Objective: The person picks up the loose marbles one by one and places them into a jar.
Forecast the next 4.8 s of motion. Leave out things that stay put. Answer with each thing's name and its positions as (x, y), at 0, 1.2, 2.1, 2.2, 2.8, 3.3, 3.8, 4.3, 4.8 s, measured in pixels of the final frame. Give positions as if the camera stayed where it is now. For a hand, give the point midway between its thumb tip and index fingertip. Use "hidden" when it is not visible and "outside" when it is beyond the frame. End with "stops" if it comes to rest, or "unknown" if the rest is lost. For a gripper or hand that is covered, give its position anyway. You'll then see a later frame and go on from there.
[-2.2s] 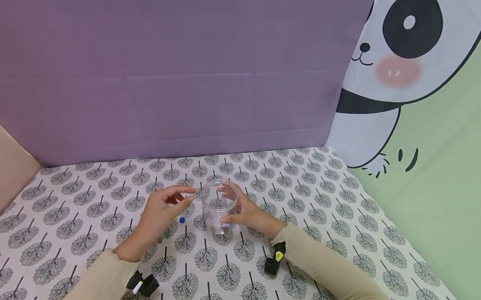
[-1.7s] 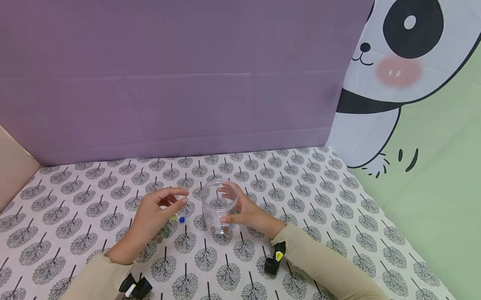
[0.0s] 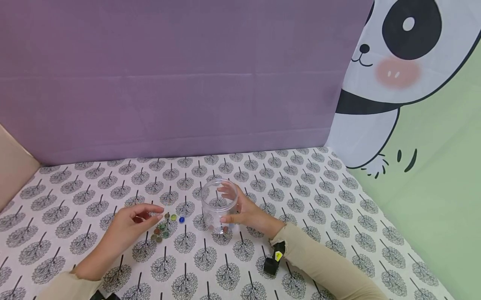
left hand: (159, 211) (153, 227) (151, 231) (151, 232) stops

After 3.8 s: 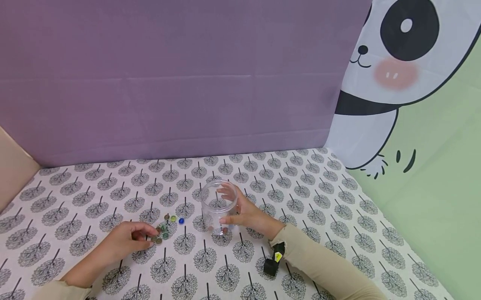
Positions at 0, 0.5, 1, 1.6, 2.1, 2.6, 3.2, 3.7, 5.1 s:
brown glass marble: (153, 239) (154, 238) (153, 237) (155, 230) (161, 222) (168, 217) (173, 214) (180, 213) (189, 202)
left hand: (152, 238) (153, 238) (153, 236) (154, 227) (159, 219) (165, 217) (170, 213) (176, 214) (186, 202)

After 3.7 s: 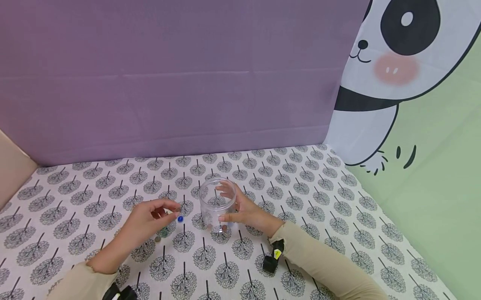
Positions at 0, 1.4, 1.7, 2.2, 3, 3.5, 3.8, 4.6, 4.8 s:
brown glass marble: (178, 211) (188, 200) (193, 196) (196, 193) (201, 193) (206, 190) (207, 191) hidden hidden
left hand: (175, 212) (185, 200) (188, 197) (191, 194) (196, 192) stops

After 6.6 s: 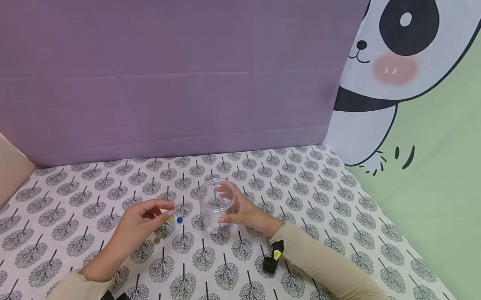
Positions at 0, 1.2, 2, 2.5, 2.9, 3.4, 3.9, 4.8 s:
left hand: (169, 209) (160, 217) (156, 220) (154, 222) (154, 224) (155, 225) stops

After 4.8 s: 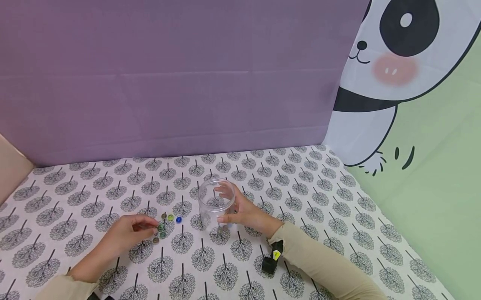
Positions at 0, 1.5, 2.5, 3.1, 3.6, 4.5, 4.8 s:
reddish-brown glass marble: (156, 229) (166, 213) (181, 206) (193, 198) (198, 194) (204, 189) (205, 188)
left hand: (154, 227) (164, 211) (178, 205) (189, 198) (194, 194) (199, 190) (201, 189)

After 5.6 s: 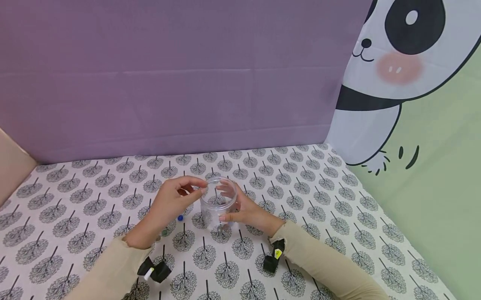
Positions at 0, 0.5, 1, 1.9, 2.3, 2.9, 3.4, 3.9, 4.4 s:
left hand: (201, 188) (192, 190) (181, 194) (168, 204) (163, 211) (157, 218) (156, 224) (158, 230) (158, 232)

